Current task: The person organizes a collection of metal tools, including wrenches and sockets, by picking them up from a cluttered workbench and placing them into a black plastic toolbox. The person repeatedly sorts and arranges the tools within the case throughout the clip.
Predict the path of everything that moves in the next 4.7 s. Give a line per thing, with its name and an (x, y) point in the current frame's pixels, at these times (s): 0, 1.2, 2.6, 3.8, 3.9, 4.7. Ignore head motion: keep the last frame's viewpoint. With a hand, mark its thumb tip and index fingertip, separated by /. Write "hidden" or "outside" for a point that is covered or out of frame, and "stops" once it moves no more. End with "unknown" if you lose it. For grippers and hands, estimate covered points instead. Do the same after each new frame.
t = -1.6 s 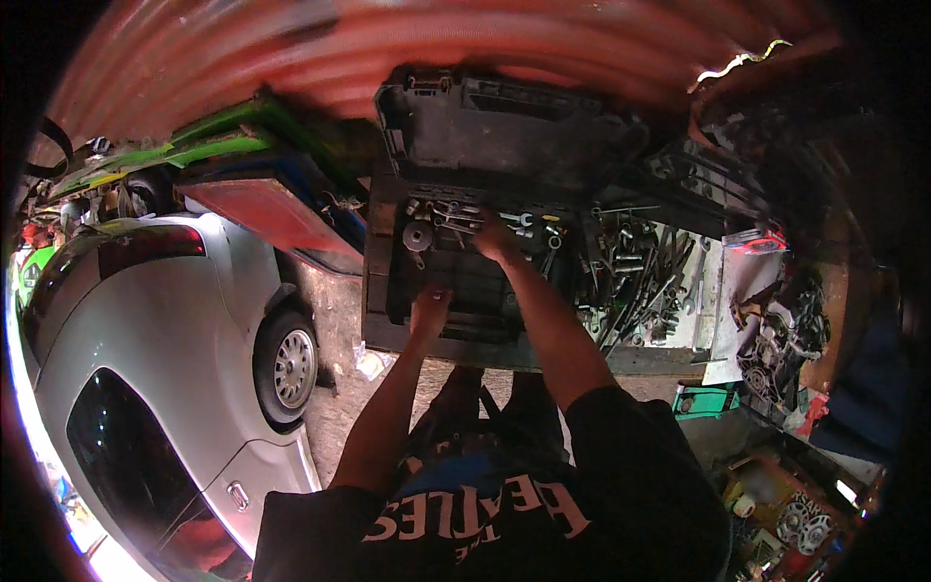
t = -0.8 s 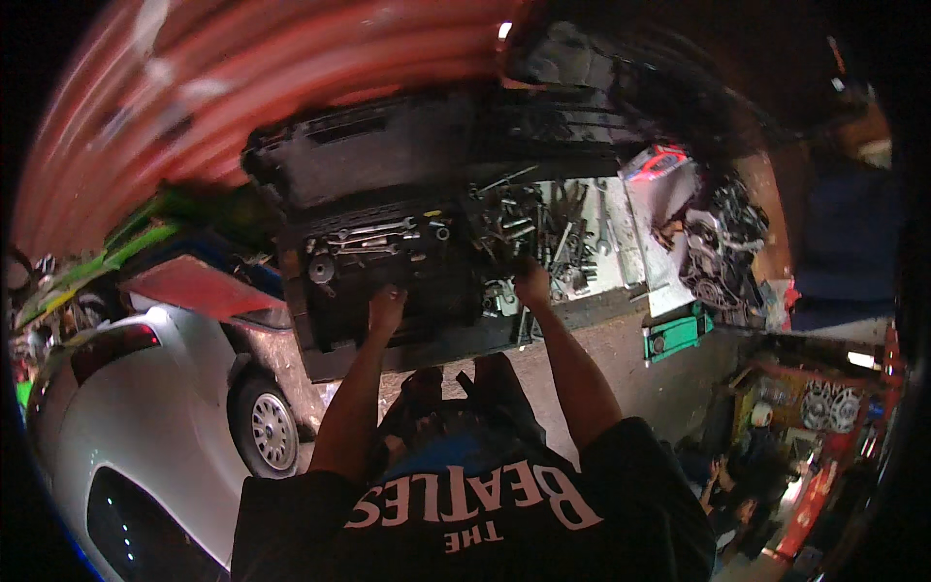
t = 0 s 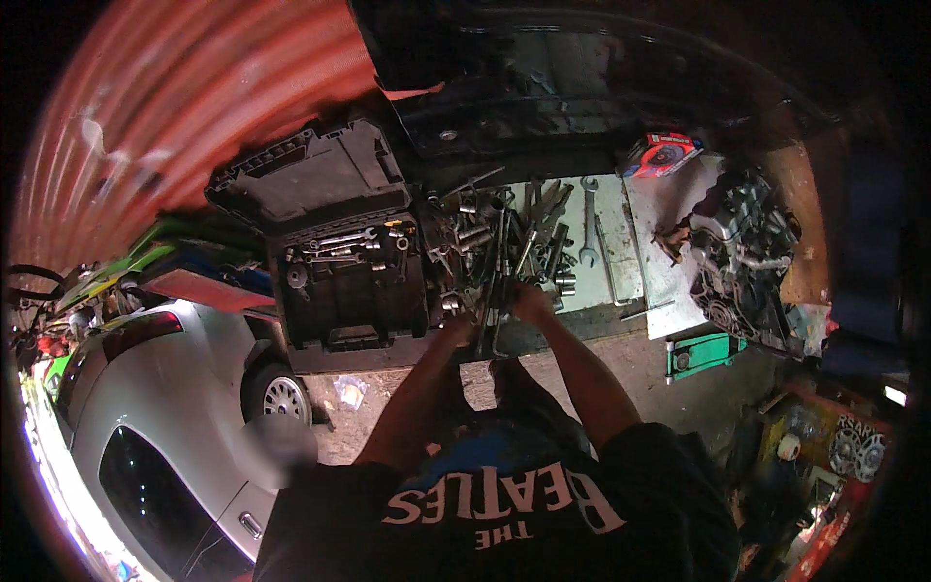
left hand: (480, 324)/(478, 314) (470, 280)/(448, 259) (469, 236)/(451, 237) (492, 285)/(481, 263) stops
right hand: (508, 295)/(511, 286) (476, 267)/(456, 238) (488, 235)/(490, 225) (494, 202)/(493, 193) (489, 204)/(488, 196) (453, 222)/(457, 219)

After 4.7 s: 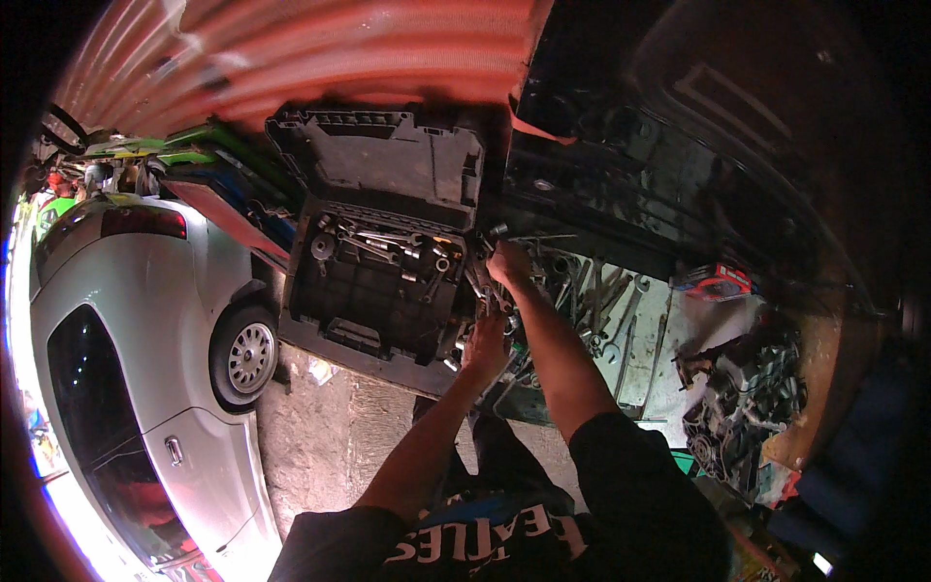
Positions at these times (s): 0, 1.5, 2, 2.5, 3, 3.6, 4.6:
small silver wrench: (490, 255) (440, 258) (384, 237) stops
left hand: (505, 341)/(504, 315) (404, 328)/(401, 320) (367, 318)/(367, 312) (382, 315)/(384, 298) (419, 321)/(420, 307) (467, 288)/(460, 276) (454, 285)/(449, 279)
right hand: (495, 257)/(499, 255) (463, 261)/(462, 259) (413, 245)/(415, 241) (428, 242)/(439, 232) (493, 280)/(497, 277) (486, 281)/(489, 265) (488, 291)/(493, 285)

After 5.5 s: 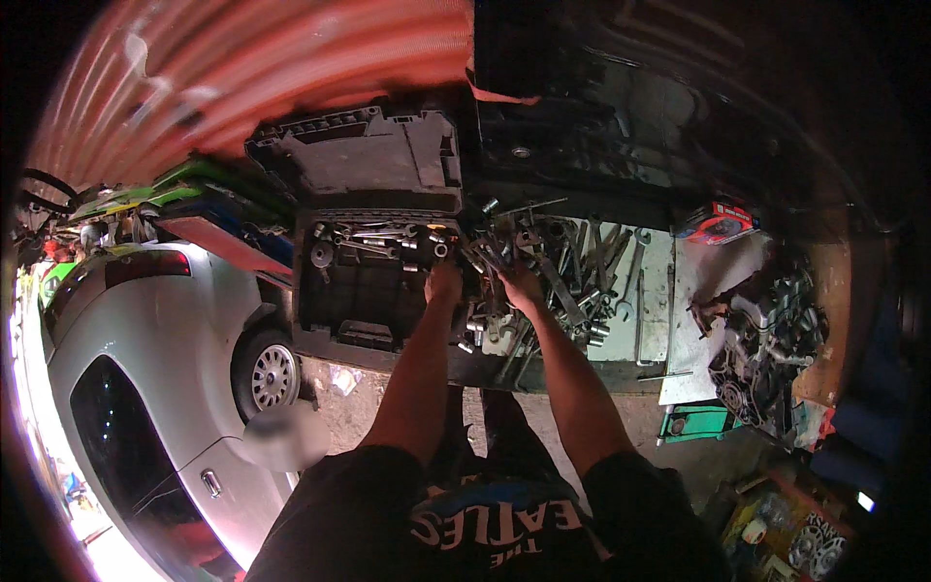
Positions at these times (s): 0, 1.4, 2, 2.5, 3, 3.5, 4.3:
large silver combination wrench: hidden hidden (526, 281) (405, 239) (399, 228) (407, 233) (411, 232)
left hand: (458, 273)/(455, 267) (399, 325)/(387, 306) (396, 338)/(388, 309) (395, 336)/(391, 323) stops
right hand: (496, 272)/(504, 263) (532, 286)/(537, 292) (529, 287)/(540, 286) (446, 248)/(454, 241) (439, 238)/(442, 228) (449, 246)/(450, 232) (507, 322)/(512, 316)

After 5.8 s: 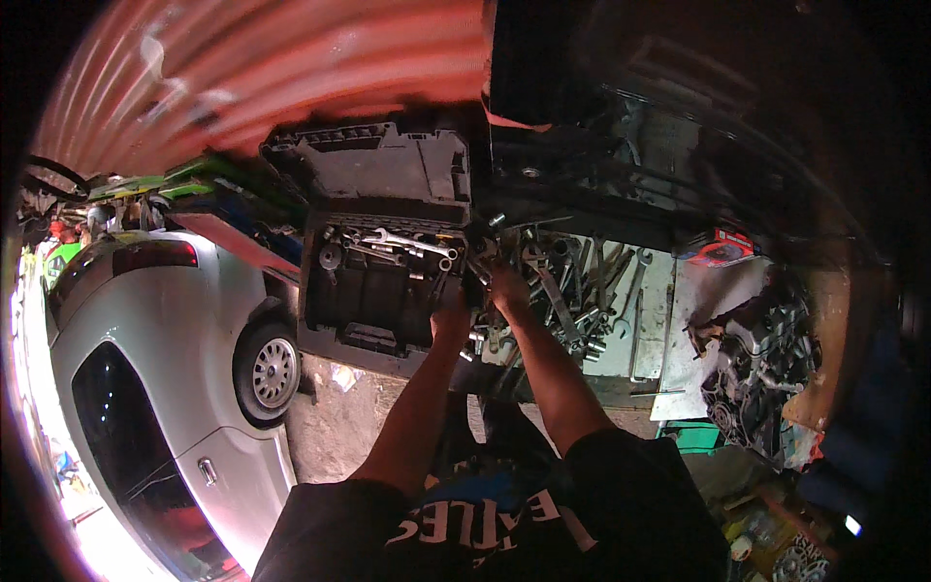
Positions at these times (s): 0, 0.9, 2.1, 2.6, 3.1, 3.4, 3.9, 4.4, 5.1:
slim silver wrench: hidden (518, 288) (430, 275) (421, 260) stops
left hand: (461, 312)/(457, 289) (462, 309)/(458, 281) (408, 333)/(409, 325) (415, 328)/(412, 322) (411, 327)/(408, 327) (410, 326)/(409, 327) (415, 321)/(414, 320) (435, 313)/(435, 309) (463, 319)/(456, 318)
right hand: (492, 283)/(492, 268) (510, 292)/(512, 288) (451, 280)/(447, 273) (438, 268)/(441, 257) (453, 242)/(457, 233) (461, 249)/(464, 239) (501, 285)/(509, 280) (525, 294)/(532, 289) (523, 283)/(525, 272)

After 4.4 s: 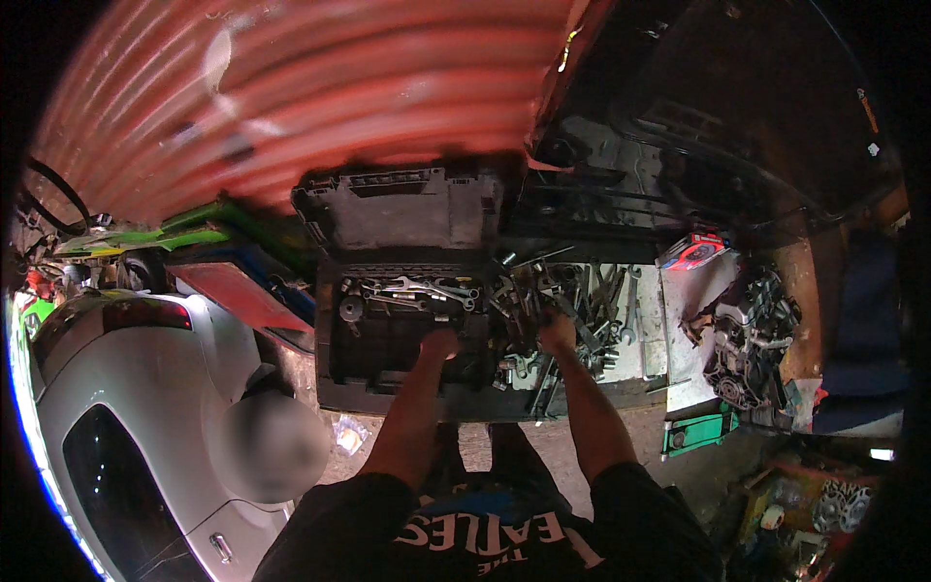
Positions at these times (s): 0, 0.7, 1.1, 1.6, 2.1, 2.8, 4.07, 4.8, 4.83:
left hand: (450, 353)/(448, 349) (481, 353)/(473, 353) (477, 353)/(471, 354) (478, 357)/(468, 352) (483, 361)/(465, 354) (482, 361)/(466, 353) (480, 353)/(464, 349) (477, 388)/(471, 367) (476, 388)/(471, 365)
right hand: (540, 318)/(543, 313) (535, 309)/(533, 299) (535, 292)/(535, 283) (518, 295)/(520, 287) (510, 304)/(509, 284) (509, 302)/(507, 287) (520, 337)/(515, 311) (527, 368)/(526, 339) (527, 368)/(527, 339)

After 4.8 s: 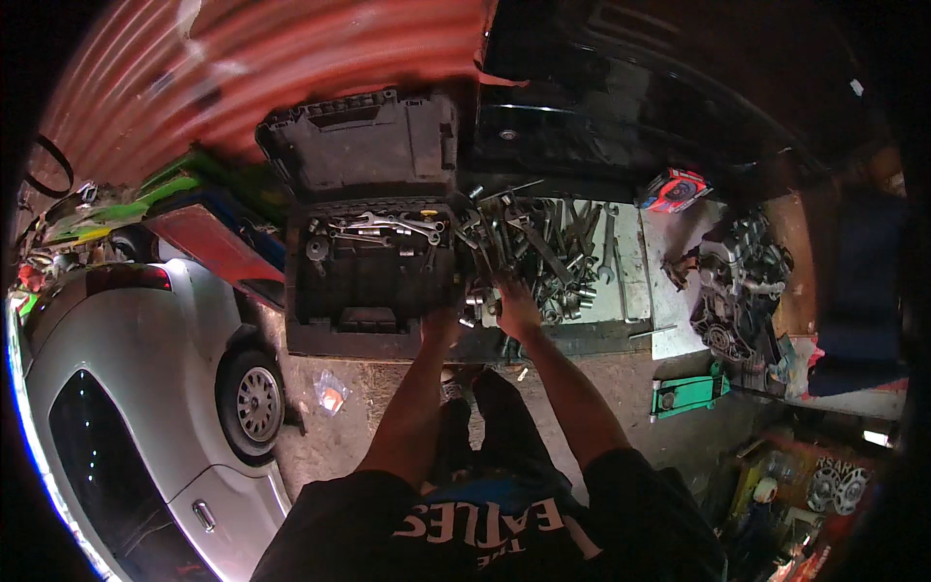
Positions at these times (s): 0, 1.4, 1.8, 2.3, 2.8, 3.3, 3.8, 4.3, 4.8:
long dark flat wrench: (545, 252) (520, 245) (482, 250) (492, 231) stops
left hand: (454, 329)/(449, 306) (445, 321)/(447, 284) (446, 326)/(446, 287) (447, 328)/(447, 282) (448, 318)/(450, 284) (445, 327)/(449, 287) (444, 325)/(448, 285) (442, 312)/(444, 285) (441, 329)/(442, 291)
right hand: (503, 305)/(502, 273) (516, 258)/(513, 258) (493, 275)/(499, 271) (554, 260)/(561, 258) (539, 247)/(551, 246) (513, 243)/(522, 246) (531, 244)/(537, 238) (558, 245)/(563, 239) (545, 229)/(559, 237)

